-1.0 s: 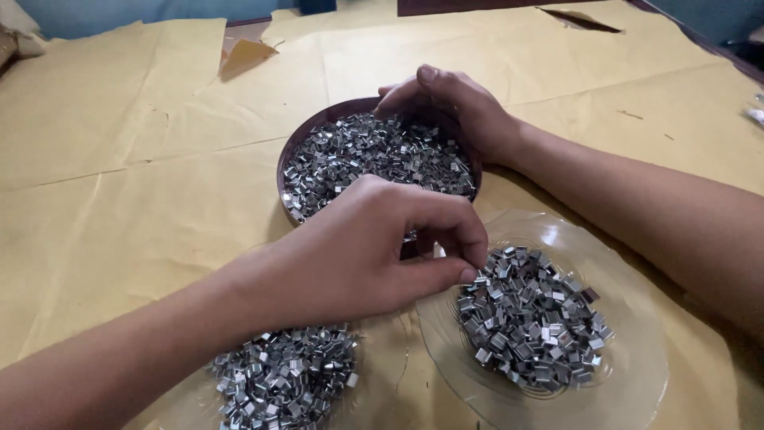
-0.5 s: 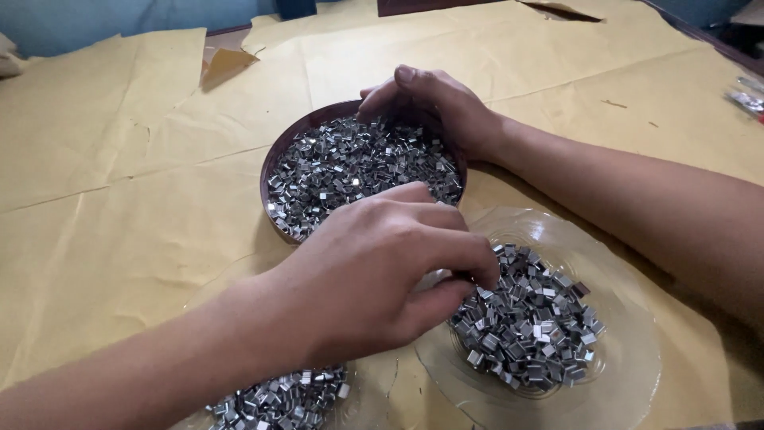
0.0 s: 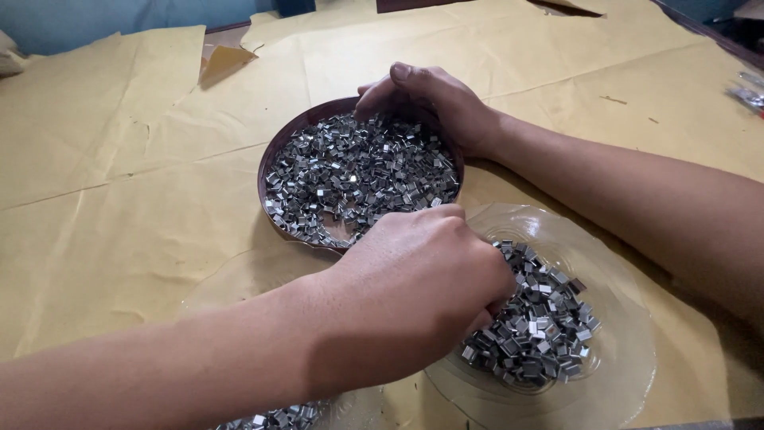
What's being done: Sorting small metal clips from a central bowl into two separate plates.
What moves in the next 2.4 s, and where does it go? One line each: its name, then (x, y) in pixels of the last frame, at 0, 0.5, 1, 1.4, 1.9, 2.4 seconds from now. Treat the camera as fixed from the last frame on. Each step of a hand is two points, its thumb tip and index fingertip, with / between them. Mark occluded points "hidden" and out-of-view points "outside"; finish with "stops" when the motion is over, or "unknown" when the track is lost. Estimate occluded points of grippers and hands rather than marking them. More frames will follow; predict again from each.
small silver metal clip: hidden (449, 276) (208, 379) hidden hidden hidden
left hand: (462, 304)/(458, 309) (452, 300)/(472, 312) (192, 370)/(219, 376) (179, 160)/(199, 141) (264, 124)/(285, 116) (256, 124)/(283, 117)
right hand: (394, 70)/(360, 112) (392, 67)/(356, 109) (375, 75)/(342, 117) (384, 72)/(351, 103) (335, 167)/(325, 148) (318, 170)/(287, 157)

